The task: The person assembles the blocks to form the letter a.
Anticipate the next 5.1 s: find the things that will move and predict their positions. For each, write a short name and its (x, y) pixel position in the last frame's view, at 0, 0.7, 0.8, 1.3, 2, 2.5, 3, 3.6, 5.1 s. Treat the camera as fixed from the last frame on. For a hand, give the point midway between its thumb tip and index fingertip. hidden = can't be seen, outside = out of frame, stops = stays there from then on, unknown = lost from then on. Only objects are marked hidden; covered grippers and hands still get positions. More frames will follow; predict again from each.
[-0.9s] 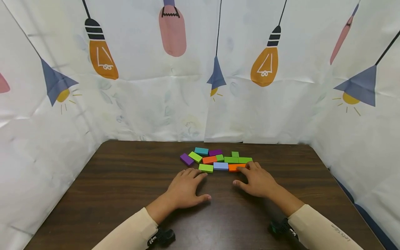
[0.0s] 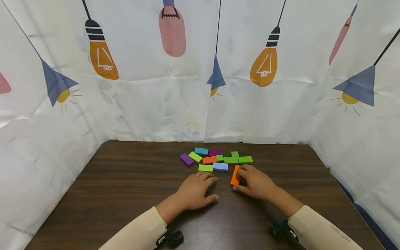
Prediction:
small green square block: (234, 154) (234, 154) (234, 154) (234, 154) (234, 154) (234, 153) (235, 151) (242, 156) (242, 194)
left hand: (212, 190) (226, 191) (229, 192) (231, 195) stops
right hand: (230, 187) (232, 187) (232, 187) (234, 172) (229, 156) (228, 154) (230, 152) (237, 159) (238, 199)

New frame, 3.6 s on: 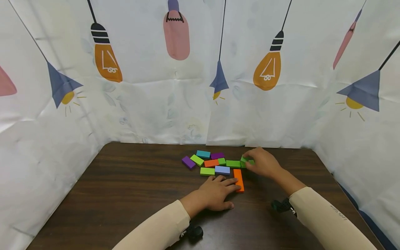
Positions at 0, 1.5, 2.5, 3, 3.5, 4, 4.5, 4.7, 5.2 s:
small green square block: (245, 160) (245, 198) (240, 196) stops
left hand: (233, 199) (233, 199) (233, 199) (233, 200) (233, 199) (222, 181) (214, 173) (215, 172) (219, 172)
right hand: (239, 162) (241, 203) (238, 202) (235, 186) stops

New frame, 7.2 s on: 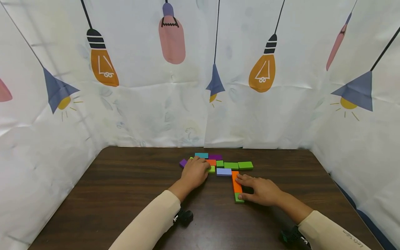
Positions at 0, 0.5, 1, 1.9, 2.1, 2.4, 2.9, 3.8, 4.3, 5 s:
purple rectangular block: (183, 163) (183, 163) (184, 164) (186, 166) (184, 166) (187, 169) (198, 179) (221, 203) (229, 214) (237, 218)
left hand: (202, 172) (205, 172) (195, 167) (180, 168) (179, 168) (181, 171) (193, 182) (216, 206) (225, 217) (233, 222)

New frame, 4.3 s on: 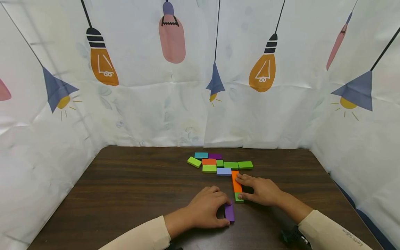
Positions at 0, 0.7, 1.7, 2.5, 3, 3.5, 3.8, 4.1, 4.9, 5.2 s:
purple rectangular block: (229, 213) (237, 217) (240, 213) stops
left hand: (225, 216) (233, 221) (234, 217) (235, 216) (218, 193) (197, 177) (192, 172) (190, 171) (186, 171) (184, 171)

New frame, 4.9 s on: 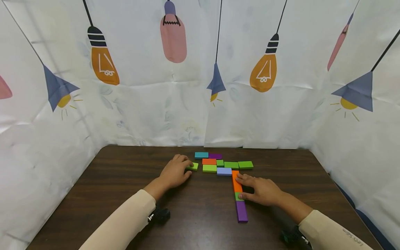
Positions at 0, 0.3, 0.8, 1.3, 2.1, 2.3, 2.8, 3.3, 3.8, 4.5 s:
lime green rectangular block: (193, 166) (192, 167) (193, 170) (204, 178) (219, 192) (221, 195) (226, 197) stops
left hand: (186, 171) (184, 171) (185, 173) (197, 181) (212, 195) (214, 198) (219, 201) (221, 201) (214, 184) (194, 164)

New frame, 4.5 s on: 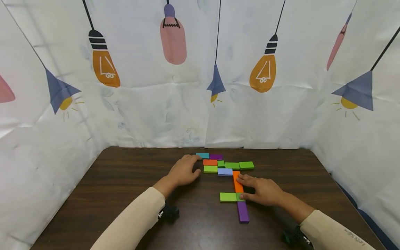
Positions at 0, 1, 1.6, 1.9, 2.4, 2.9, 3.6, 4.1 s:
teal rectangular block: (202, 156) (202, 156) (196, 158) (194, 158) (189, 163) (188, 166) (198, 179) (205, 187)
left hand: (195, 165) (194, 163) (188, 163) (185, 163) (181, 166) (180, 169) (190, 183) (196, 191)

